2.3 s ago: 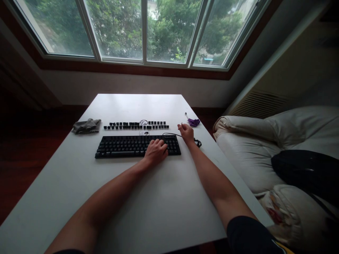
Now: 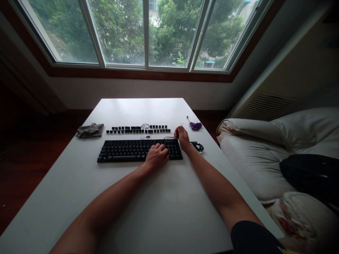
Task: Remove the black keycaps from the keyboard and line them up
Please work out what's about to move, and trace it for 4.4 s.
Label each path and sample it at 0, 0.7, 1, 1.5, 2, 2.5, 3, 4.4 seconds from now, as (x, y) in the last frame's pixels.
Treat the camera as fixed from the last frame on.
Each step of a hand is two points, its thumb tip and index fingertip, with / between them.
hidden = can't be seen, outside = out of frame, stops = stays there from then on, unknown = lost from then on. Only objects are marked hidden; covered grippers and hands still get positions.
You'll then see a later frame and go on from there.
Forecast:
right hand: (180, 126)/(177, 131) (176, 129)/(178, 134) (176, 132)/(178, 137) (175, 134)/(177, 140) (176, 131)/(180, 138) (178, 130)/(181, 138) (186, 126)/(187, 135) (177, 131)/(176, 138)

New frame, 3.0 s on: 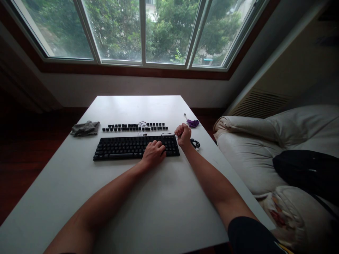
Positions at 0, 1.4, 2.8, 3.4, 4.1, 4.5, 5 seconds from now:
thin metal keycap puller: (180, 130) (174, 132) (172, 132) (170, 134) (166, 134) (166, 135) (171, 134)
left hand: (165, 152)/(164, 151) (165, 151)/(164, 151) (162, 146)/(164, 144) (162, 143)/(160, 144) (158, 143)/(160, 138) (157, 142)/(161, 139) (157, 142)/(156, 137)
right hand: (183, 123)/(184, 132) (174, 128)/(173, 135) (167, 130)/(168, 138) (172, 127)/(170, 137) (169, 129)/(169, 137) (168, 129)/(169, 137) (174, 127)/(171, 135)

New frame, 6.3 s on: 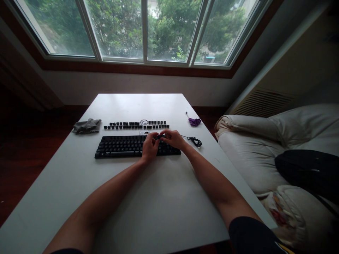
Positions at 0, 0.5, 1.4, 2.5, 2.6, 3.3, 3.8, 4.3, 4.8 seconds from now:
thin metal keycap puller: (167, 135) (179, 127) (176, 127) stops
black keycap: (160, 136) (172, 125) stops
left hand: (159, 140)/(158, 135) (164, 146)/(166, 143) (165, 149)/(166, 147) stops
right hand: (162, 139)/(161, 136) (173, 127)/(173, 125) stops

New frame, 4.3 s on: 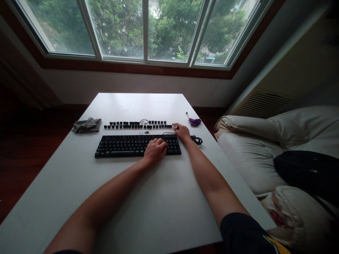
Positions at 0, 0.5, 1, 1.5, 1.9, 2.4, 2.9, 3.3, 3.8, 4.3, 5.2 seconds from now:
thin metal keycap puller: (176, 127) (176, 128) (176, 128) (176, 128) (176, 128) (176, 128) (176, 127) (176, 128) (177, 128) (181, 124) (184, 134)
left hand: (166, 148)/(167, 147) (166, 148)/(167, 147) (166, 148)/(167, 147) (166, 148)/(167, 147) (166, 148)/(167, 147) (166, 148)/(167, 147) (166, 148)/(167, 147) (166, 148)/(167, 147) (166, 148)/(167, 147) (166, 148)/(167, 147) (108, 137)/(109, 136)
right hand: (174, 127)/(173, 125) (173, 127)/(172, 125) (173, 128)/(172, 127) (173, 128)/(172, 128) (173, 127)/(172, 128) (173, 127)/(172, 128) (173, 127)/(172, 128) (173, 127)/(172, 128) (173, 127)/(173, 129) (179, 121)/(175, 125) unknown

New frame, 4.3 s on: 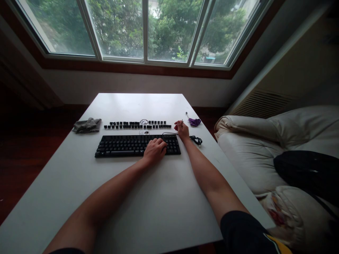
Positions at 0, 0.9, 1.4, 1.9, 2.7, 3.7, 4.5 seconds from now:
black keyboard: (138, 145) (142, 145) (140, 147) (147, 147) (149, 152) stops
thin metal keycap puller: (181, 124) (184, 134) (185, 140) (190, 138) (180, 139) (123, 133) (123, 135)
left hand: (166, 148)/(167, 147) (108, 137)/(110, 136) (99, 142)/(104, 139) (105, 145)/(110, 141) (112, 145)/(117, 143) (112, 147)/(115, 146) (115, 148)/(115, 147)

